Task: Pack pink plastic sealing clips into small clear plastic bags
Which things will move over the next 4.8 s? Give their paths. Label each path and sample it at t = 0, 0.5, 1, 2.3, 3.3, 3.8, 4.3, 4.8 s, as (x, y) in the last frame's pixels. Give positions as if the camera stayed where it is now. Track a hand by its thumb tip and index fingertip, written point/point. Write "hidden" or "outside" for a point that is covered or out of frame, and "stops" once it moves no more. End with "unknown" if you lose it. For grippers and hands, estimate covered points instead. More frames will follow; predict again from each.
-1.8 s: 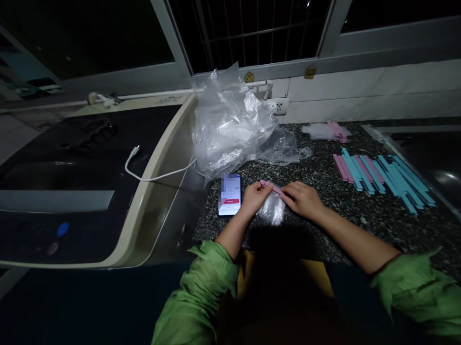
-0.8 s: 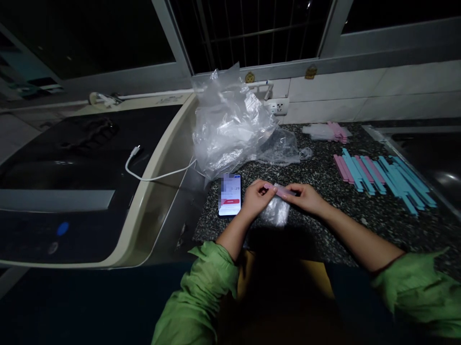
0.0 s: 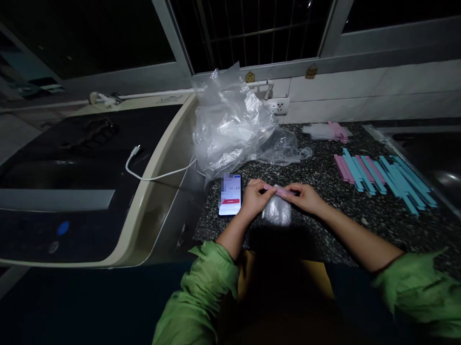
small clear bag with pink sealing clips: (277, 201) (277, 201) (281, 195) (278, 189) (271, 185) (271, 182) (270, 181) (277, 187)
left hand: (276, 188)/(273, 193) (276, 186)/(272, 193) (279, 192)/(274, 196) (274, 184)/(271, 187) (263, 180)/(260, 182) (264, 178)/(262, 181) (263, 176)/(260, 179) (271, 181)/(267, 185)
right hand: (280, 195)/(280, 195) (280, 195)/(280, 195) (284, 189)/(284, 189) (284, 189)/(283, 185) (283, 189)/(285, 193) (281, 191)/(281, 189) (280, 193)/(286, 198) (287, 186)/(287, 175)

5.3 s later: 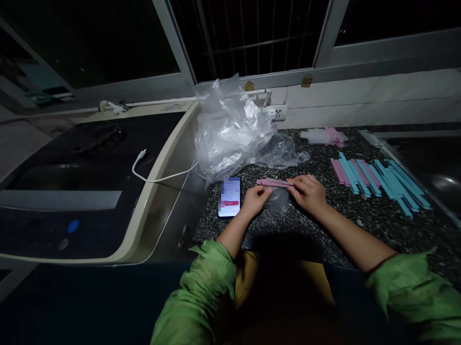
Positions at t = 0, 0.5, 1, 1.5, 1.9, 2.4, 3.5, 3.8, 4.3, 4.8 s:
small clear bag with pink sealing clips: (276, 191) (284, 185) (322, 154) (326, 133) (323, 130) (321, 133) (325, 135) stops
small empty clear plastic bag: (303, 157) (303, 157) (303, 157) (303, 157) (303, 157) (303, 157) hidden hidden (290, 195) (292, 192)
left hand: (274, 188)/(270, 194) (281, 188)/(276, 181) (322, 170)/(318, 155) (327, 153)/(327, 139) (324, 146)/(322, 135) (321, 146)/(319, 133) (311, 170)/(312, 165) (305, 184)/(309, 174) (295, 196)/(295, 187) (283, 184)/(289, 185)
right hand: (287, 186)/(285, 182) (296, 183)/(295, 179) (333, 156)/(333, 156) (337, 136)/(339, 138) (333, 133)/(337, 135) (331, 134)/(337, 135) (312, 169)/(307, 168) (305, 177)/(301, 177) (296, 192)/(292, 192) (299, 189)/(295, 191)

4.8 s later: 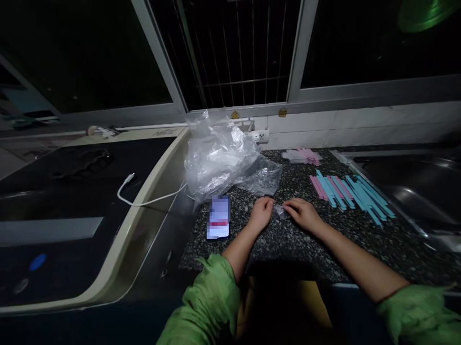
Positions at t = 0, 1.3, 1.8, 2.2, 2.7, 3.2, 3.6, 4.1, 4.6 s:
small empty clear plastic bag: (279, 209) (281, 215) (285, 220) (287, 223) (288, 223) (287, 224) (283, 215) (280, 211) (282, 207)
left hand: (271, 202)/(276, 202) (268, 213)/(268, 220) (274, 220)/(272, 227) (277, 226)/(274, 232) (277, 223)/(272, 230) (278, 225)/(273, 232) (272, 217)/(269, 226) (271, 215)/(267, 223) (273, 219)/(275, 211)
right hand: (285, 206)/(281, 208) (289, 203)/(285, 205) (290, 202)/(286, 204) (291, 204)/(285, 205) (291, 203)/(286, 204) (291, 204)/(285, 204) (292, 202)/(287, 200) (287, 209)/(285, 208) (287, 205)/(289, 210)

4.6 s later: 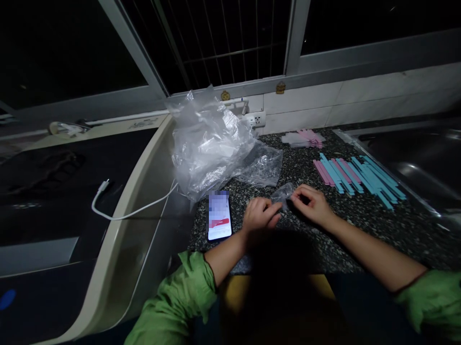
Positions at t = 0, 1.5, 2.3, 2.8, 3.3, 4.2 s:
left hand: (277, 212)/(279, 203) (271, 210)/(273, 211) (259, 207)/(254, 194) (266, 206)/(267, 207) (262, 201)/(263, 206) (265, 201)/(264, 203)
right hand: (292, 196)/(294, 201) (298, 187)/(299, 193) (291, 191)/(294, 196) (289, 193)/(292, 197) (290, 196)/(292, 201) (291, 198)/(292, 201)

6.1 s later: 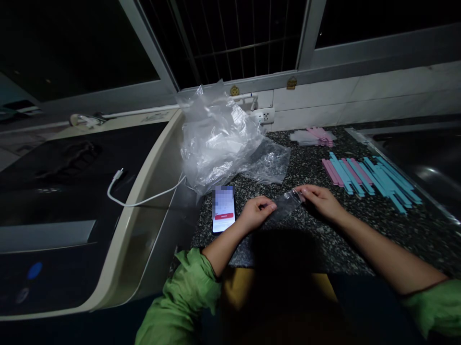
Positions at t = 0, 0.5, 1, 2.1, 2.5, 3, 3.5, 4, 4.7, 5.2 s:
small empty clear plastic bag: (286, 204) (286, 205) (287, 205) (288, 214) (283, 209) (283, 209) (282, 213) (284, 215) stops
right hand: (300, 189)/(292, 192) (295, 195)/(295, 196) (295, 198)/(297, 202) (292, 202)/(292, 207) (292, 200)/(296, 204) (294, 200)/(299, 206) (292, 204)/(296, 209) (287, 206)/(290, 209) stops

